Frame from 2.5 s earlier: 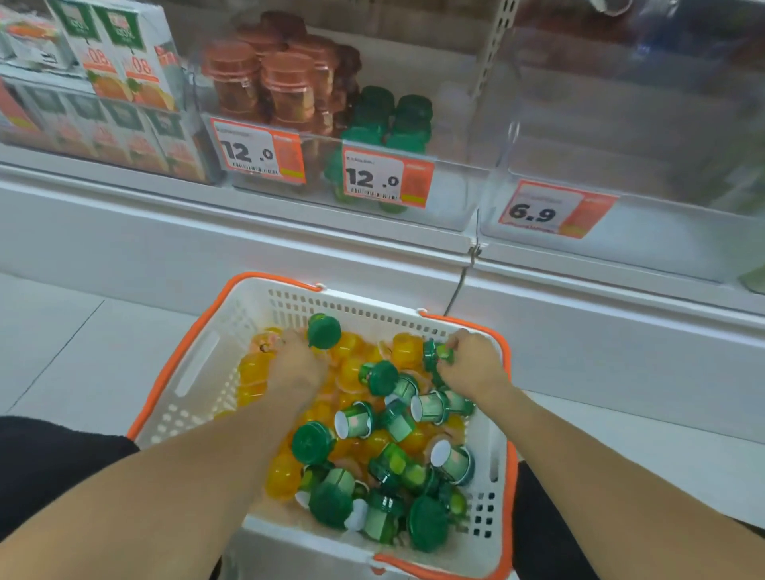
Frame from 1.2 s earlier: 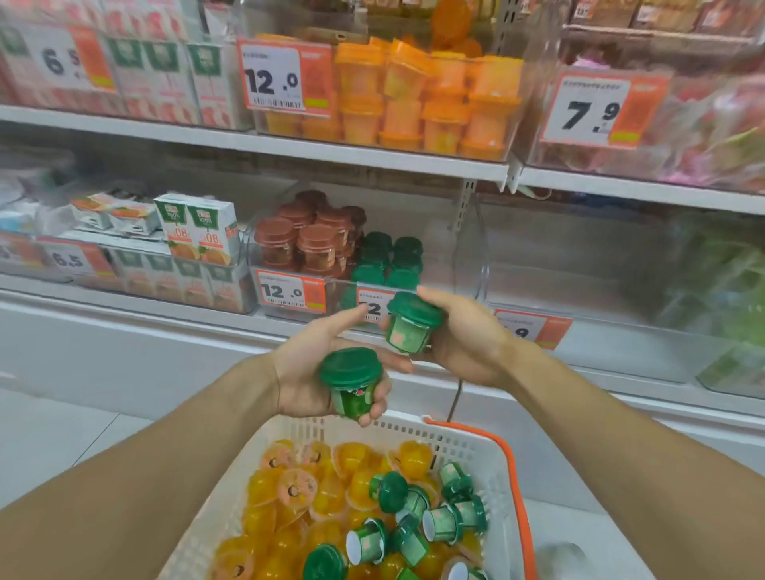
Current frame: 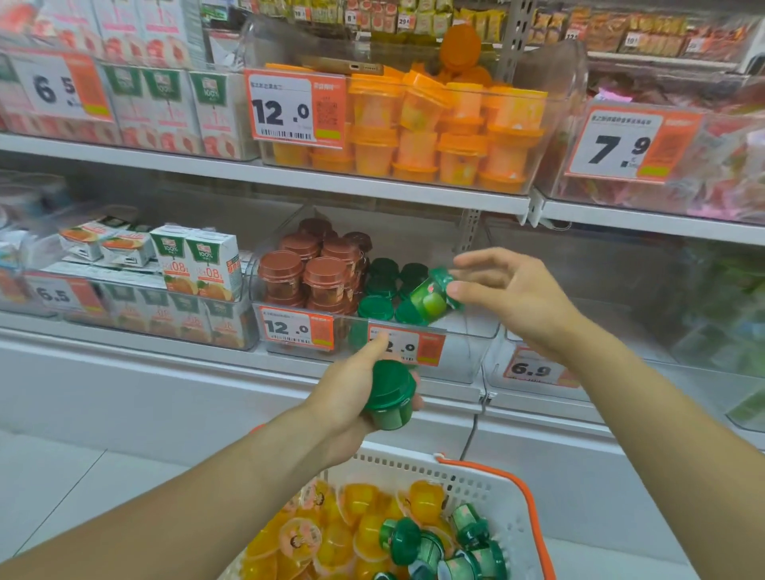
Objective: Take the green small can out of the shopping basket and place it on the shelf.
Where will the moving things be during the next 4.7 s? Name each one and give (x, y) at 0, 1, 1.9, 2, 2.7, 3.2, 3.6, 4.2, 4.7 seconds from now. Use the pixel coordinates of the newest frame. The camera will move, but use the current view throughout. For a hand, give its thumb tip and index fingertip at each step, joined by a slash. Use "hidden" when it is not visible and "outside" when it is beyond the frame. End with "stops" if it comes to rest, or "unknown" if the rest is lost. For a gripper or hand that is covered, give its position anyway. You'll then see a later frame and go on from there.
small green can: (433, 297) (456, 352) stops
small green can: (390, 393) (385, 422) (393, 369) (395, 366) (397, 305) (423, 277) (444, 300) (447, 317) (447, 318)
left hand: (393, 335)/(411, 354) (391, 375)/(404, 396) (404, 337)/(421, 332) (405, 321)/(421, 329) (386, 310)/(376, 293) (376, 330)/(375, 317) (380, 366)/(395, 355) (391, 374)/(401, 370) (391, 393)/(398, 398)
right hand: (446, 290)/(450, 266) (444, 335)/(451, 321) (399, 340)/(379, 327) (396, 345)/(383, 330) (413, 253)/(403, 271) (426, 265)/(425, 254) (444, 297)/(454, 295) (452, 309)/(450, 299) (448, 295)/(454, 302)

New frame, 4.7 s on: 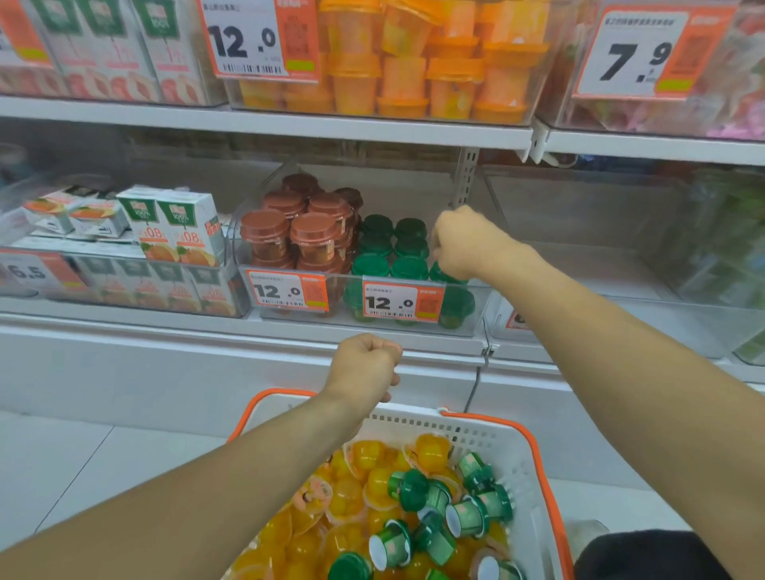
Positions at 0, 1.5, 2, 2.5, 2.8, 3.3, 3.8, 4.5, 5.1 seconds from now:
small green can: (408, 488) (389, 426) (434, 303) (444, 222) (439, 236) (439, 248) hidden hidden hidden
small green can: (390, 547) (332, 473) (413, 380) (365, 318) (368, 298) (355, 304) (357, 287) (397, 244) (399, 232)
left hand: (390, 352)/(398, 358) (338, 441)/(361, 445) (414, 300)/(442, 354) (362, 291)/(386, 309) (354, 273)/(390, 291) (336, 271)/(378, 293) (338, 279)/(377, 284) (414, 259)/(382, 240) (387, 267)/(374, 248)
right hand: (445, 248)/(452, 256) (389, 409)/(385, 390) (438, 275)/(424, 284) (435, 217)/(445, 204) (439, 229)/(447, 218) (442, 251)/(450, 237) (403, 222)/(413, 229) (419, 234)/(403, 219) (411, 220)/(410, 206)

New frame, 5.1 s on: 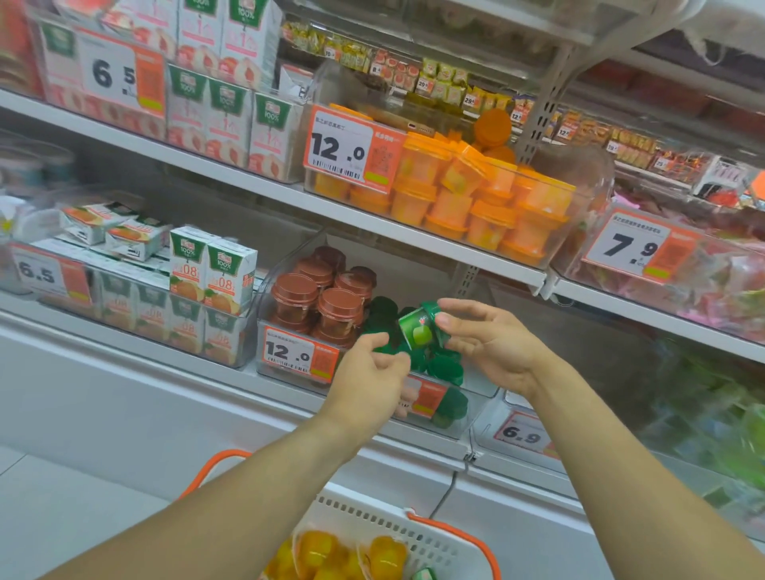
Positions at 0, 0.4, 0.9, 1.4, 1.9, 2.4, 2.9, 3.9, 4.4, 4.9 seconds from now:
small green can: (422, 328) (449, 309) (438, 326) (438, 330) (446, 330) stops
small green can: outside outside outside outside outside outside outside (384, 448) (437, 423) (429, 379)
small green can: outside outside outside outside outside outside outside (336, 484) (404, 431) (395, 410)
left hand: (407, 357)/(395, 335) (377, 383)/(379, 355) (364, 382)/(365, 364) (353, 387)/(356, 374) (294, 539)/(284, 546) outside outside (389, 417)/(368, 463) (440, 453)/(429, 399) (439, 412)/(420, 395)
right hand: (435, 319)/(433, 305) (451, 307)/(450, 303) (435, 326)/(449, 314) (440, 324)/(444, 316) (359, 536)/(334, 514) outside (374, 575)/outside (370, 481)/(364, 416) (441, 369)/(417, 406) (457, 383)/(433, 344)

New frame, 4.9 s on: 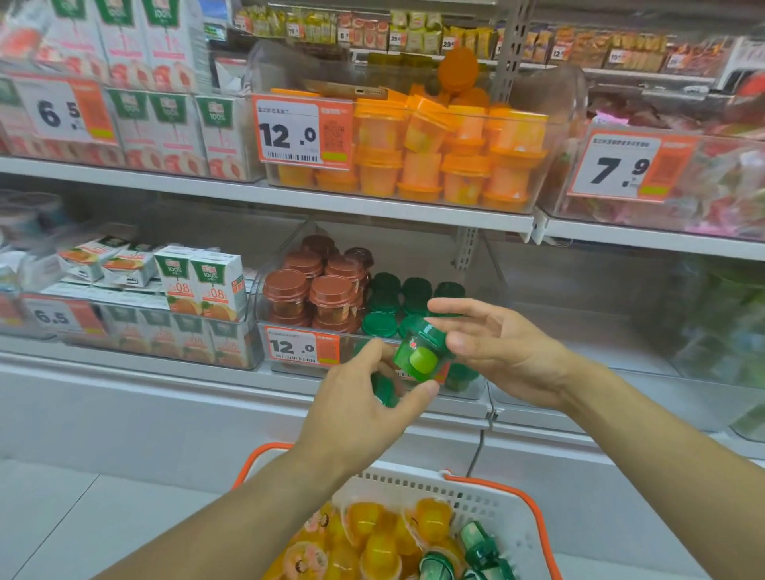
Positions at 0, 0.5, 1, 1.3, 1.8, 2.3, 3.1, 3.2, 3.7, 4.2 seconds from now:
small green can: (421, 350) (399, 287) (385, 268) stops
small green can: (384, 389) (363, 377) (355, 397) (363, 393) (372, 394) (373, 405) (372, 408) (373, 408) (375, 402) (416, 357)
left hand: (436, 380)/(416, 367) (390, 356)/(378, 360) (378, 382)/(372, 382) (383, 379)/(378, 380) (389, 379)/(384, 381) (383, 379)/(383, 386) (380, 383)/(379, 389) (382, 384)/(380, 389) (364, 361)/(379, 375) (393, 339)/(418, 349)
right hand: (447, 349)/(425, 313) (410, 275)/(411, 268) (393, 266)/(390, 258) (390, 265)/(387, 257) (393, 263)/(390, 254) (389, 268)/(389, 255) (382, 283)/(390, 256) (384, 282)/(388, 255) (391, 303)/(384, 295) (435, 337)/(412, 330)

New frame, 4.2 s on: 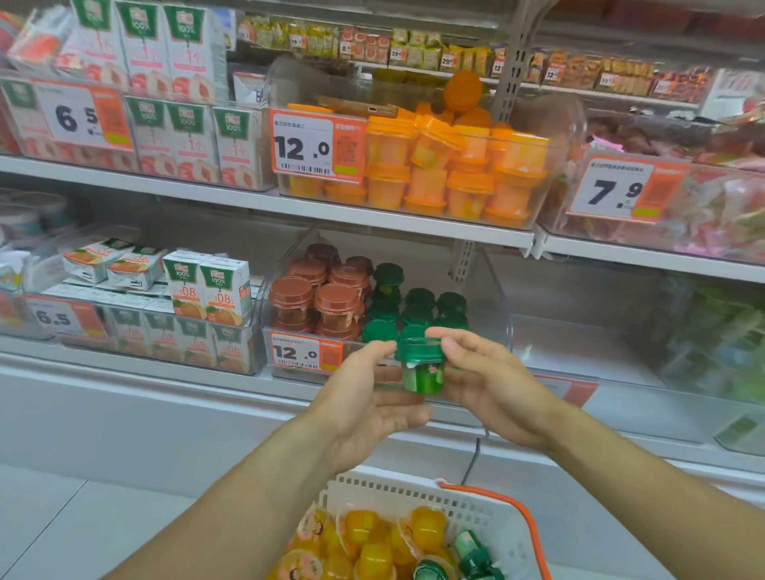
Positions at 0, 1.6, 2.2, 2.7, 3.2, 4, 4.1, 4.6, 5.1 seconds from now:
small green can: (422, 365) (422, 285) stops
small green can: hidden hidden outside outside (400, 521) (423, 366) (429, 335) (450, 282) (452, 286)
small green can: hidden hidden outside outside outside (390, 428) (394, 413) (406, 401) (410, 405)
left hand: (400, 347)/(423, 357) (402, 394)/(414, 411) (394, 544)/(383, 566) outside (377, 550)/outside (424, 359)/(428, 388) (401, 352)/(420, 383) (408, 370)/(416, 390) (411, 373)/(422, 390)
right hand: (441, 346)/(417, 338) (418, 275)/(424, 270) (429, 539)/(423, 536) outside/(465, 576) (410, 550)/(400, 499) (430, 341)/(424, 348) (434, 315)/(436, 320) (449, 279)/(459, 267) (462, 282)/(468, 276)

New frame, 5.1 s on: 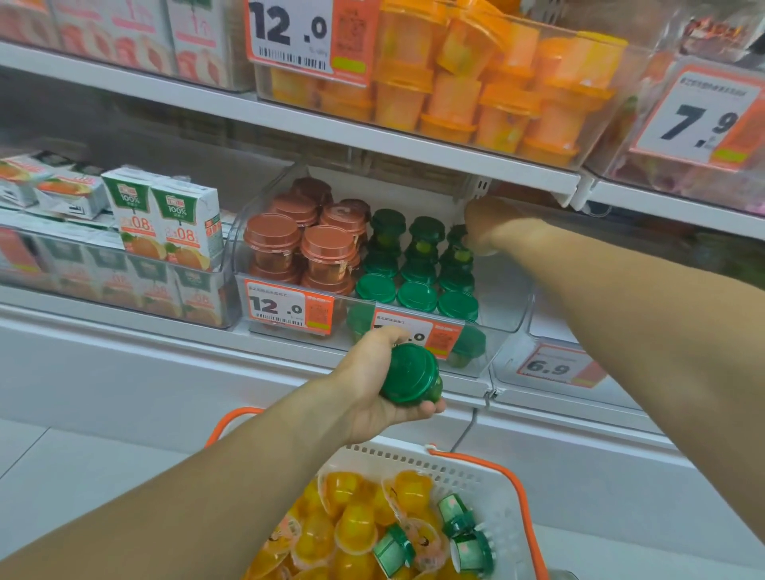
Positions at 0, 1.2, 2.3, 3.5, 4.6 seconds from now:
small green can: (411, 375) (432, 324) (384, 251) stops
small green can: hidden hidden hidden outside (435, 376)
small green can: hidden hidden hidden outside (396, 459)
left hand: (413, 338)/(424, 358) (421, 318)/(419, 312) (380, 347)/(380, 350) outside (409, 341)/(424, 381)
right hand: (473, 237)/(479, 230) (464, 343)/(432, 288) (386, 245)/(385, 230) outside (425, 358)/(416, 338)

